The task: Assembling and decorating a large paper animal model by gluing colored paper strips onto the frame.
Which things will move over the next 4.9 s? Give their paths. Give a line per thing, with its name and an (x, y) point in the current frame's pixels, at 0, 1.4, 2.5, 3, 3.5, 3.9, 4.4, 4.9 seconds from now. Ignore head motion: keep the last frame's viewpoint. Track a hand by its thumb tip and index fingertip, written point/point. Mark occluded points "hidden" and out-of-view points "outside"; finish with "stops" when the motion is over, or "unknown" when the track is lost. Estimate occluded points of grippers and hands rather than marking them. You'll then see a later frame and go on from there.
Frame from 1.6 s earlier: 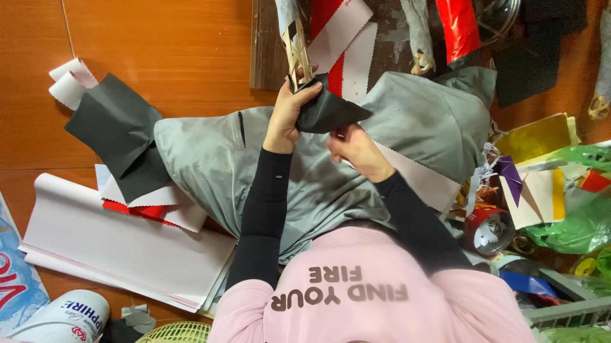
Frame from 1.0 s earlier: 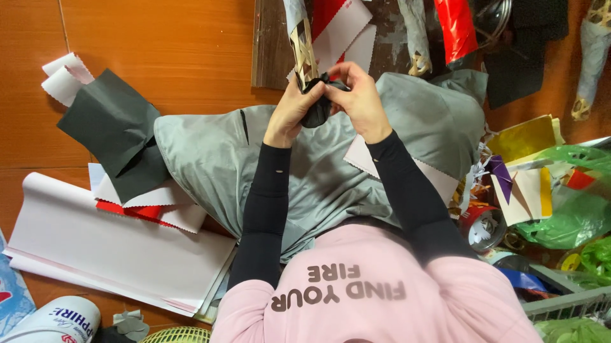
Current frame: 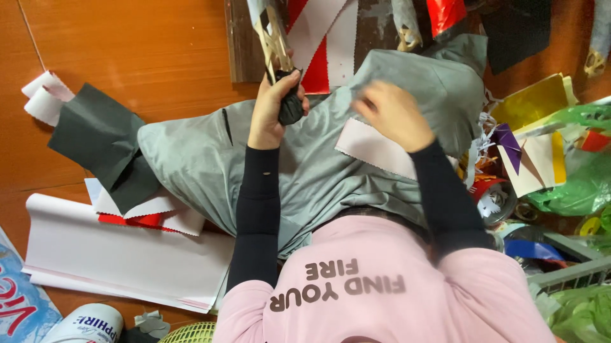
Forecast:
paper animal model: (267, 27) outside (257, 9) (257, 2) (257, 2) (260, 7) (260, 12) (254, 4)
black paper square: (289, 103) (302, 103) (285, 128) stops
red paper strip with white back: (374, 148) (473, 48) (349, 97) (320, 80) (324, 88) (323, 88) (393, 42) (299, 46)
left hand: (295, 72)/(291, 51) (270, 73)/(285, 65) (260, 96)/(265, 99) (251, 98)/(254, 106) (267, 106)/(259, 88) (300, 103)/(282, 82) (299, 108)/(269, 85) (281, 108)/(248, 88)
right hand: (355, 106)/(365, 104) outside (290, 125)/(269, 102) (313, 94)/(307, 91) (308, 97)/(304, 86) (314, 93)/(312, 80) (298, 113)/(298, 85) (273, 78)/(263, 74)

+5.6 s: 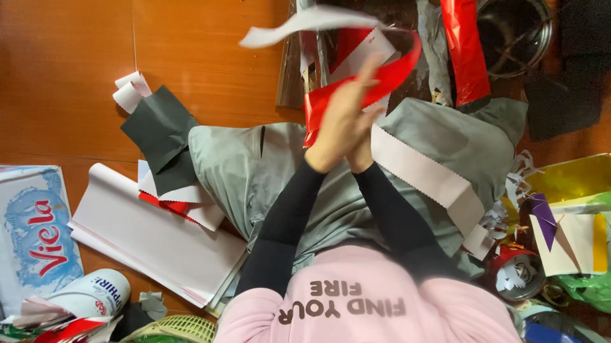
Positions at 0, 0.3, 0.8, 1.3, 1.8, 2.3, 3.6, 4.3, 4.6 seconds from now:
paper animal model: (310, 48) (309, 13) (304, 10) (302, 26) outside outside (298, 23) stops
red paper strip with white back: (387, 76) (346, 94) (316, 53) (311, 126) (364, 56) (339, 70) (329, 59) (308, 144) (305, 94)
left hand: (383, 112)/(374, 57) (327, 116)/(309, 97) (321, 117)/(302, 95) (298, 107)/(240, 85) (345, 80)/(331, 33) (311, 100)/(283, 76) (314, 74)/(285, 49) (313, 90)/(286, 58) (323, 105)/(282, 60)
right hand: (342, 114)/(344, 96) (339, 103)/(332, 105) (301, 94)/(299, 91) (299, 99)/(299, 87) (326, 98)/(322, 103) (326, 89)/(321, 79) (329, 94)/(324, 94) (294, 63)/(300, 87) (298, 49)/(286, 62)

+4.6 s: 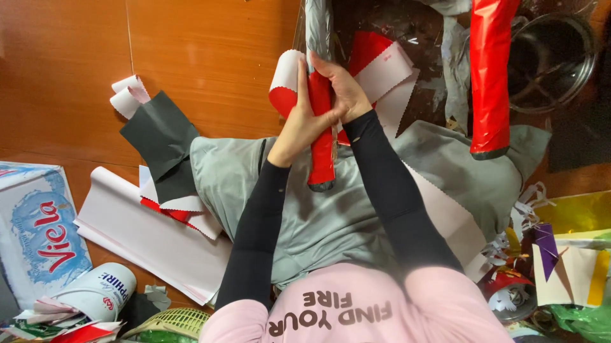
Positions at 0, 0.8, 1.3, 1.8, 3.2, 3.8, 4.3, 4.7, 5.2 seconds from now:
paper animal model: (319, 24) outside outside outside outside outside outside outside outside
red paper strip with white back: (320, 100) (356, 38) (322, 137) (321, 122) (322, 110) (322, 117) (324, 115) (323, 109) (324, 98)
wooden glue brush: (549, 95) (549, 95) (549, 95) (549, 95) (519, 72) (332, 62) (411, 19) (470, 62) (530, 105)
left hand: (337, 113)/(298, 64) (329, 63)/(314, 45) (336, 79)/(313, 50) (303, 37)/outside (309, 35)/(314, 6) (308, 59)/(302, 15) (309, 61)/(303, 14) (314, 61)/(317, 11) (313, 52)/(320, 11)
right hand: (316, 53)/(303, 65) (343, 56)/(334, 61) (311, 28)/(308, 20) (319, 31)/outside (552, 139)/(538, 126) (368, 105)/(359, 90) (448, 101)/(433, 80) (525, 107)/(536, 92) (344, 38)/(339, 45)

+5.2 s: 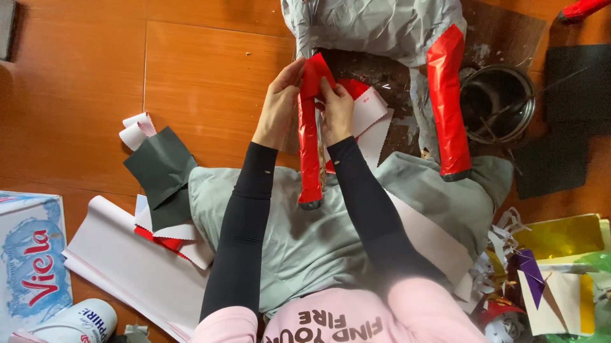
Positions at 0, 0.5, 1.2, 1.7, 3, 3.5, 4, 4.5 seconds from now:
paper animal model: (372, 24) (373, 28) (376, 33) (366, 36) (364, 70) (283, 24) (236, 77) (227, 77)
black paper square: (309, 205) (309, 205) (309, 205) (309, 205) (318, 230) (349, 206) hidden hidden
red paper strip with white back: (308, 129) (309, 145) (309, 119) (304, 131) (308, 150) (358, 145) (325, 151) (310, 147)
left hand: (297, 90)/(303, 58) (318, 85)/(296, 67) (323, 134)/(296, 110) (316, 168)/(315, 154) (280, 190)/(291, 191) (310, 192)/(307, 169) (284, 174)/(321, 175) (315, 200)/(320, 195)
right hand: (324, 80)/(320, 85) (329, 80)/(323, 88) (305, 60)/(299, 64) (314, 53)/(294, 72) (305, 185)/(314, 136) (436, 226)/(441, 212) (461, 219)/(461, 220) (510, 205)/(536, 199)

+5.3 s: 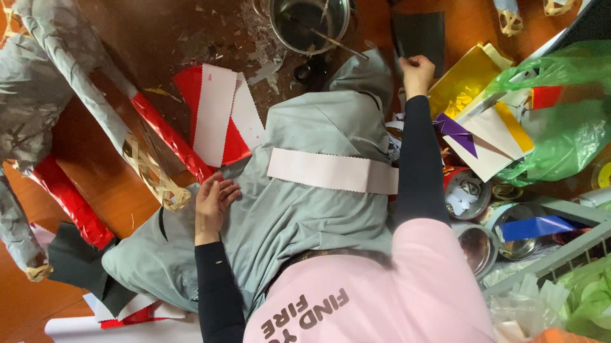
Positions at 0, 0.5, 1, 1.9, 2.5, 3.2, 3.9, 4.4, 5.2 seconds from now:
black paper square: (418, 38) (412, 43) (408, 48) (395, 51) (419, 45) (321, 131) (297, 160) (248, 182) (193, 198)
small stack of black paper: (418, 38) (412, 43) (408, 48) (396, 51) (419, 44) (401, 137) (345, 117) (375, 44) (375, 44)
left hand: (215, 182)/(220, 174) (217, 180)/(222, 173) (218, 181)/(223, 175) (217, 181)/(223, 174) (220, 182)/(225, 175) (260, 178)/(277, 158) (272, 169)/(271, 173) (232, 203)/(213, 179) (154, 216)/(168, 199)
right hand: (401, 56)/(407, 59) (396, 62)/(402, 61) (431, 57)/(439, 42) (384, 81)/(426, 44) (449, 57)/(450, 47) (325, 182)/(310, 173) (338, 150)/(342, 127) (345, 111)/(351, 80) (224, 162)/(212, 144)

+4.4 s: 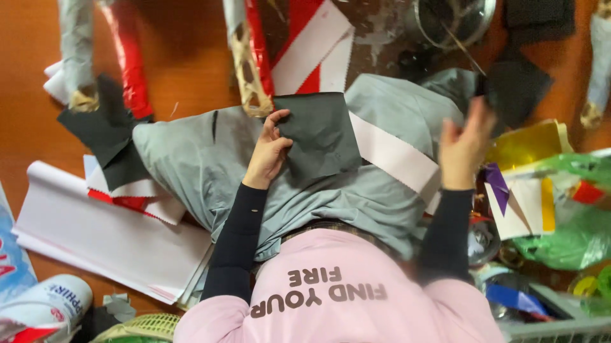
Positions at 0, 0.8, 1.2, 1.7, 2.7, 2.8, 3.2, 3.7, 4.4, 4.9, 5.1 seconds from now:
paper animal model: (239, 24) (239, 24) (239, 24) outside outside outside outside outside outside outside outside
black paper square: (317, 133) (264, 118) (235, 104) (236, 93) (265, 95) (265, 98) (278, 98) (270, 92) (256, 89) (257, 95) (260, 92)
left hand: (291, 143)/(288, 112) (221, 114)/(241, 105) (217, 108)/(244, 103) (246, 108)/(248, 95) (257, 69)/(223, 36) (261, 69)/(223, 34) (265, 80)/(233, 43) (269, 79)/(256, 64) stops
right hand: (449, 120)/(480, 96) (314, 101)/(311, 78) (279, 127)/(263, 121) (252, 78)/(259, 76) (245, 68)/(261, 66) (240, 64)/(258, 67) (305, 130)/(295, 126) (273, 94)/(279, 95) (262, 82)/(262, 66) (294, 79)/(281, 66) (354, 121)/(365, 108)

